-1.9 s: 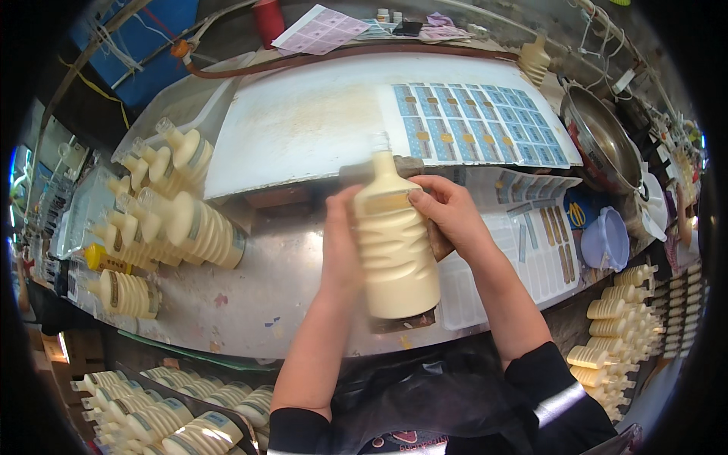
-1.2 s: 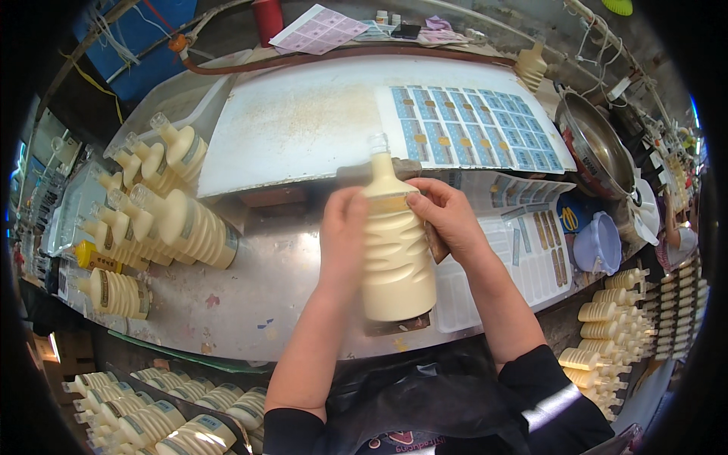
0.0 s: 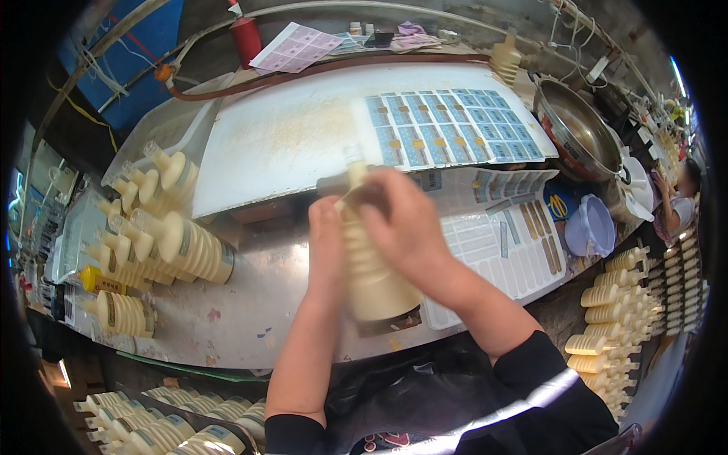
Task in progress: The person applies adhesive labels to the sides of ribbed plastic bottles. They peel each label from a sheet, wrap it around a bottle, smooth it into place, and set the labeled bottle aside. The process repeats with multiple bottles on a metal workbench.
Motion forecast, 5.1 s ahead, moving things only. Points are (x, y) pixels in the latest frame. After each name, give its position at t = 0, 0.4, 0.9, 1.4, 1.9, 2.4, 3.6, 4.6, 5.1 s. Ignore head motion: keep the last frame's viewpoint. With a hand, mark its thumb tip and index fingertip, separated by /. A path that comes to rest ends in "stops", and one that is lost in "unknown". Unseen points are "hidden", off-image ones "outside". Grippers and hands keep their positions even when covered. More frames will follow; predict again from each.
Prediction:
flat brown scraper: (366, 198) (412, 195) (390, 186) (368, 177) (346, 168) (346, 163) (391, 172) (391, 164) (376, 163)
gold strip label: (353, 209) (369, 208) (371, 204) (372, 202) hidden hidden (370, 210) (365, 211) (354, 211)
left hand: (331, 203)/(342, 200) (338, 205)/(344, 203) (316, 215)/(340, 205) (310, 216)/(341, 205) (334, 210)/(338, 209) (335, 219)/(337, 210) (351, 208)/(342, 207) (392, 260)/(340, 210) (390, 257)/(326, 221)
right hand: (371, 208)/(371, 180) (407, 200)/(409, 180) (349, 255)/(344, 247) (354, 243)/(341, 237) (358, 180)/(355, 150) (353, 181)/(353, 152) (399, 177)/(400, 148) (398, 176)/(402, 149) (382, 171)/(386, 148)

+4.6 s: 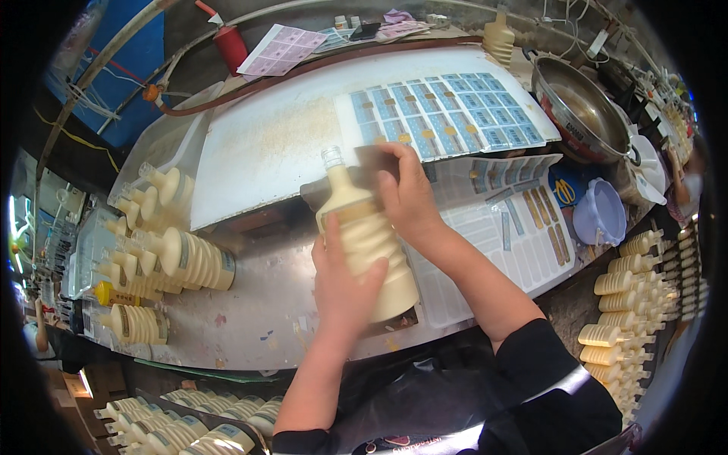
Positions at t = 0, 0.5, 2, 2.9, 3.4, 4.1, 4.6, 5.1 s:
flat brown scraper: (375, 162) (358, 163) (483, 186) (456, 277) (434, 332) (437, 326) stops
blue label with gold emblem: (472, 136) (472, 136) (477, 138) (381, 300) stops
left hand: (382, 261)/(327, 214) (380, 257)/(316, 224) (367, 301)/(326, 266) (363, 292)/(336, 269) (360, 292)/(331, 268) (349, 292)/(331, 267) stops
right hand: (383, 174)/(385, 146) (364, 171)/(367, 146) (484, 168)/(480, 158) (428, 305)/(413, 301) (397, 290)/(398, 267) (403, 280)/(397, 265) (399, 286)/(393, 265) (406, 278)/(395, 261)

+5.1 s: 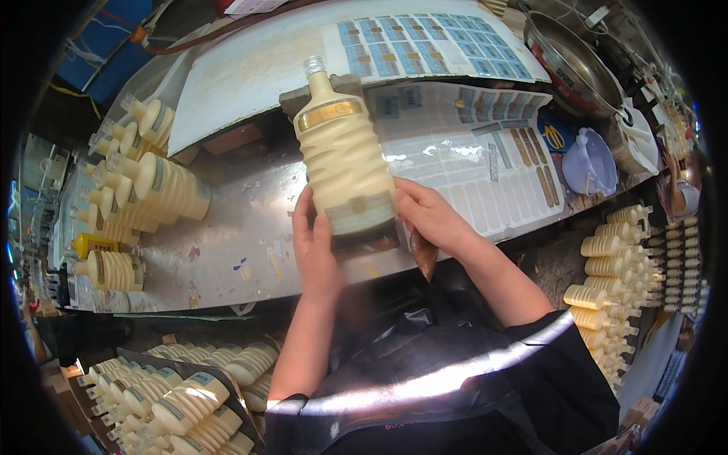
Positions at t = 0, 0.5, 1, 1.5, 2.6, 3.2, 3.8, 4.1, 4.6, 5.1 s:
flat brown scraper: (423, 253) (419, 254) (437, 245) (436, 248) (419, 259) (375, 212) (376, 214) (412, 207) (393, 209) (367, 210)
blue label with gold emblem: (359, 212) (360, 211) (367, 208) (366, 209) (359, 216) (350, 217) (346, 216) (361, 213) (370, 207) (381, 198)
left hand: (324, 214)/(311, 187) (328, 215)/(312, 186) (360, 229)/(319, 190) (361, 232)/(319, 196) (325, 213)/(318, 197) (328, 212)/(313, 190) (368, 246)/(346, 210) (361, 247)/(334, 213) (346, 230)/(323, 206) (355, 226)/(335, 200)
right hand: (389, 195)/(378, 181) (386, 197)/(377, 184) (412, 183)/(393, 188) (410, 189)/(393, 186) (384, 204)/(378, 188) (381, 214)/(370, 188) (387, 213)/(381, 191) (416, 199)/(418, 176) (386, 244)/(376, 238) (381, 245)/(367, 230)

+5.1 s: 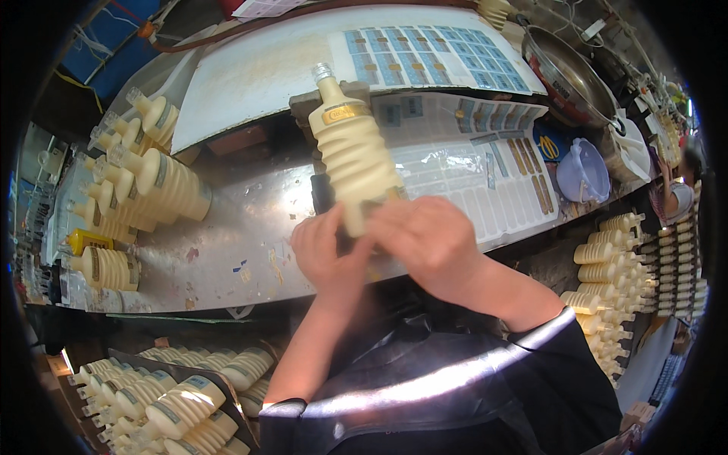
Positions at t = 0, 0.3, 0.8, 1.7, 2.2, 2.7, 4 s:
cream ribbed bottle: (355, 159) (356, 157) (349, 163) (340, 167) (340, 171) (346, 168) (355, 177)
flat brown scraper: (373, 212) (379, 218) (388, 227) (387, 228) (412, 221) (415, 215) (355, 118)
gold strip label: (344, 113) (344, 113) (340, 116) (333, 120) (333, 124) (337, 125) (330, 134)
blue label with gold emblem: (384, 201) (386, 202) (368, 214) (356, 220) (359, 220) (364, 220) (370, 222)
left hand: (357, 230)/(339, 202) (356, 230)/(337, 203) (359, 237)/(330, 206) (329, 211)/(312, 188) (319, 214)/(315, 194) (326, 218)/(314, 193) (297, 123)/(308, 120)
right hand: (386, 246)/(374, 230) (375, 260)/(354, 237) (394, 217)/(401, 198) (399, 219)/(403, 199) (416, 211)/(419, 195) (424, 199)/(426, 185) (359, 127)/(357, 115)

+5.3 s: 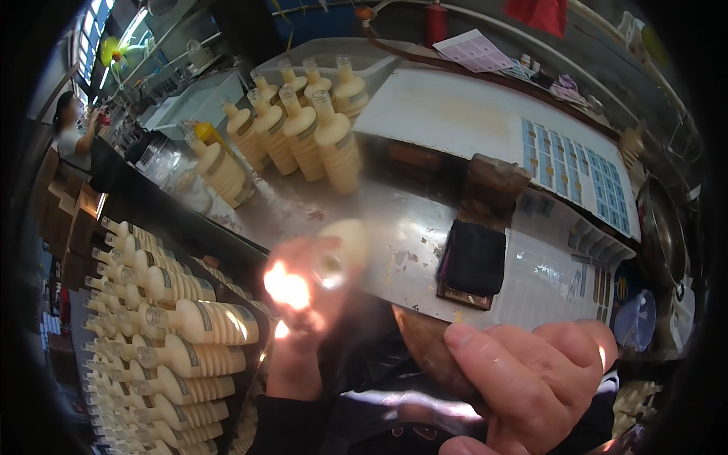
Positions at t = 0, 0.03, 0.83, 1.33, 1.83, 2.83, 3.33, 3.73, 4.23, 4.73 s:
cream ribbed bottle: (339, 253) (326, 240) (252, 173) stops
cream ribbed bottle: hidden hidden hidden hidden (566, 442) (528, 270) (479, 221) (479, 221) (502, 222) (502, 222)
flat brown scraper: (435, 353) (424, 356) (502, 288) (576, 439) (567, 452) (612, 287) (635, 336) (640, 334) (611, 337) (576, 339)
left hand: (361, 268)/(340, 249) (343, 253)/(322, 236) (232, 146)/(218, 149) (216, 120)/(204, 119) (327, 71)/(320, 63) (524, 289)/(528, 251) (482, 230)/(453, 191) (473, 241)/(452, 192) (522, 311)/(538, 289) (530, 320)/(543, 312)
right hand: (456, 394)/outside (447, 398)/outside (508, 302)/(502, 275) (598, 414)/(596, 420) (586, 443)/(586, 452) (617, 239)/(613, 229) (640, 322)/(640, 325) (651, 306)/(651, 315) (563, 317)/(563, 305) (592, 316)/(593, 303)

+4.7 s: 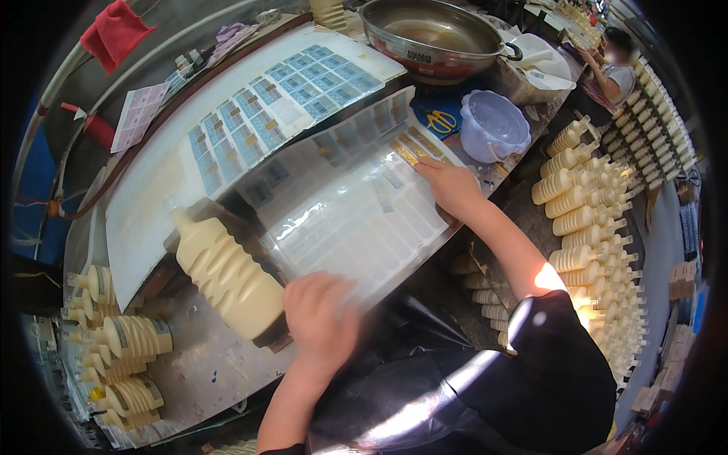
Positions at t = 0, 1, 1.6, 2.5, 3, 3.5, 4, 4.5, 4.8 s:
cream ribbed bottle: (227, 276) (227, 276) (227, 276) (241, 273) stops
flat brown scraper: (445, 213) (422, 289) (295, 281) (270, 272) (271, 267) (270, 270) (273, 262) (274, 261) (250, 207)
gold strip label: (406, 154) (380, 240) (213, 265) (212, 242) (212, 242) (211, 243) (213, 241) stops
left hand: (351, 299)/(350, 284) (385, 261)/(371, 242) (197, 280)/(195, 270) (191, 254)/(187, 245) (196, 251)/(191, 244) stops
right hand: (436, 180)/(424, 170) (391, 243)/(380, 238) (237, 259)/(242, 261) (227, 231)/(236, 233) (220, 232)/(223, 223) (219, 236)/(225, 223) (222, 229)/(224, 224) (221, 229)/(223, 223) (237, 191)/(233, 194)

